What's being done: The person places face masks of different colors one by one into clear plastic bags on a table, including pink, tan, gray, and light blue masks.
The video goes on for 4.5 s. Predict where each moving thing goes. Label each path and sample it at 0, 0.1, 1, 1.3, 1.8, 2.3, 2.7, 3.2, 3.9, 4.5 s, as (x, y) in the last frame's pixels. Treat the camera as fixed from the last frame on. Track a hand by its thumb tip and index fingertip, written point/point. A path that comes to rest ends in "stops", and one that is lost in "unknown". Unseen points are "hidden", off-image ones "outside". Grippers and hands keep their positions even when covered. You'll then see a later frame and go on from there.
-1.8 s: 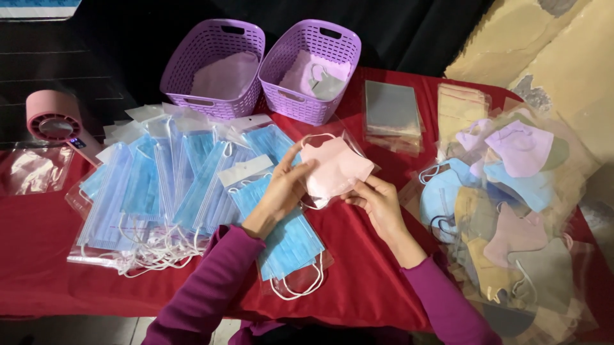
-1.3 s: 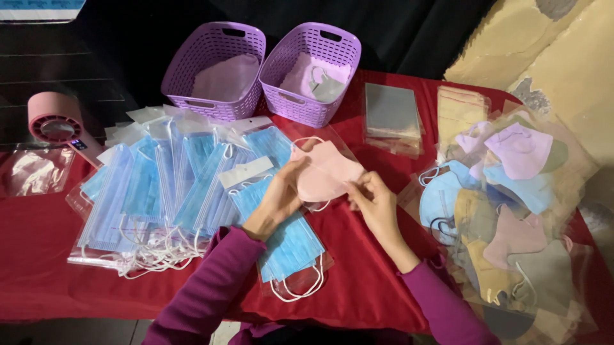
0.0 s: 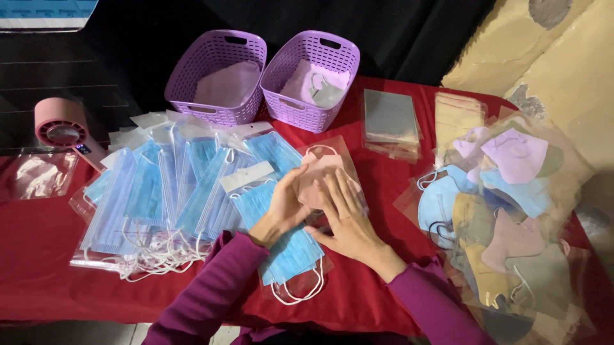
pink face mask in clear bag: (324, 180) (327, 178) (335, 180) (335, 178) (310, 156) (331, 171) (415, 131) (509, 141) (514, 141) (514, 141)
left hand: (308, 163)/(327, 160) (315, 167)/(330, 159) (316, 165)/(319, 169) (313, 164)/(318, 165) (285, 147)/(291, 147) (310, 157)/(315, 157) (305, 158)/(311, 148) (294, 158)/(304, 145) (281, 157)/(290, 145) (279, 153)/(288, 141)
right hand: (307, 228)/(316, 183) (310, 228)/(315, 185) (324, 211)/(317, 184) (321, 210)/(314, 189) (334, 204)/(322, 189) (364, 177)/(366, 160) (449, 146)/(456, 148) (524, 147)/(545, 126) (328, 90)/(335, 82) (323, 97)/(328, 83)

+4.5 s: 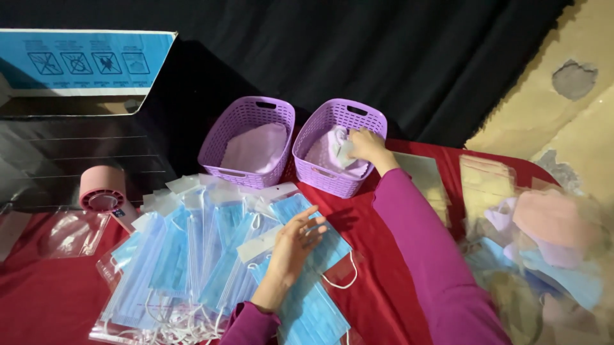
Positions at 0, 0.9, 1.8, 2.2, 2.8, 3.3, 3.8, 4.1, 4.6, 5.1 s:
gray face mask: (346, 152) (445, 245) (431, 265) (431, 267) (431, 267) (431, 267) (434, 265) (422, 263) (408, 257) (408, 257)
clear plastic bag: hidden hidden (417, 179) (422, 181) (409, 236) (378, 240) (374, 239) (366, 229) (372, 228) (375, 234)
left hand: (307, 221)/(316, 207) (345, 227)/(353, 210) (411, 180)/(413, 173) (410, 181)/(416, 170) (385, 248)/(344, 207) (376, 250)/(379, 243) (362, 243)/(364, 239) (352, 232)/(354, 227) (353, 231)/(355, 227) (357, 237)/(358, 230)
right hand: (347, 157)/(352, 144) (455, 234)/(467, 219) (455, 258)/(446, 239) (461, 255)/(465, 240) (428, 263)/(423, 241) (433, 256)/(424, 243) (447, 267)/(458, 256) (443, 261)/(446, 246) (431, 260)/(428, 244) (431, 261)/(429, 251)

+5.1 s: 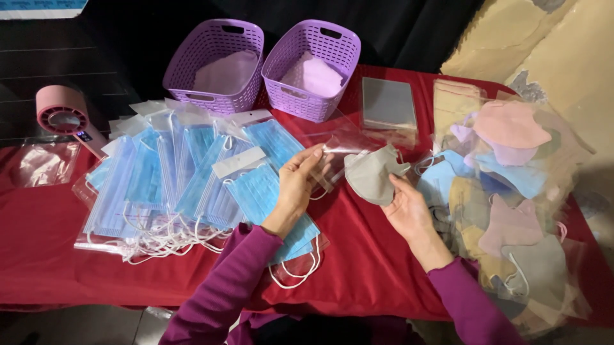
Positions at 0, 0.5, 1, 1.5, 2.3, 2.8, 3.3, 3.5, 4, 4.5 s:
gray face mask: (373, 174) (375, 176) (367, 178) (357, 179) (342, 165) (342, 165) (350, 167) (344, 170) (345, 165) (348, 174)
clear plastic bag: (338, 148) (336, 148) (354, 164) (345, 169) (341, 161) (341, 159) (350, 163) (344, 160) (352, 160) (349, 172)
left hand: (320, 150)/(323, 146) (324, 153)/(325, 146) (348, 176)/(337, 148) (352, 182)/(336, 145) (342, 171)/(324, 140) (339, 165)/(327, 143) (342, 164)/(341, 154) (337, 172)/(336, 166) (327, 161)/(341, 153) (333, 162)/(346, 163)
right hand: (393, 174)/(392, 165) (393, 174)/(393, 168) (377, 179)/(378, 168) (375, 183)/(375, 175) (377, 182)/(383, 182) (364, 195)/(360, 188) (356, 199)/(353, 184) (345, 206)/(346, 184) (342, 211)/(342, 177) (333, 222)/(332, 184)

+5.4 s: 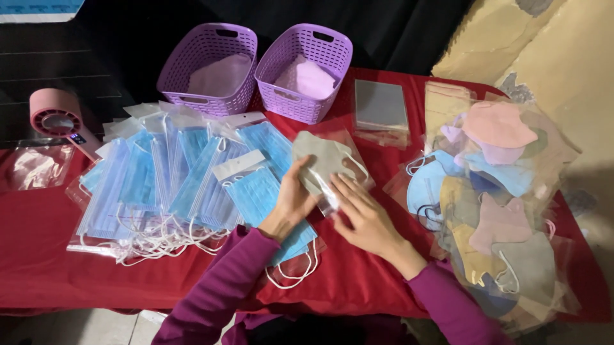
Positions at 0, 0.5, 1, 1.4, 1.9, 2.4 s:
gray face mask: (326, 167) (333, 171) (490, 113) (517, 130) (506, 130) (506, 130)
clear plastic bag: (329, 168) (335, 172) (491, 109) (522, 130) (514, 132) (514, 132)
left hand: (312, 152)/(323, 155) (324, 161)/(335, 165) (297, 150)/(310, 140) (291, 154)/(304, 139) (333, 200)/(334, 173) (333, 200)/(333, 172)
right hand: (333, 213)/(329, 189) (362, 180)/(365, 171) (530, 125)/(534, 116) (538, 140)/(576, 121) (341, 202)/(335, 176) (341, 200)/(336, 174)

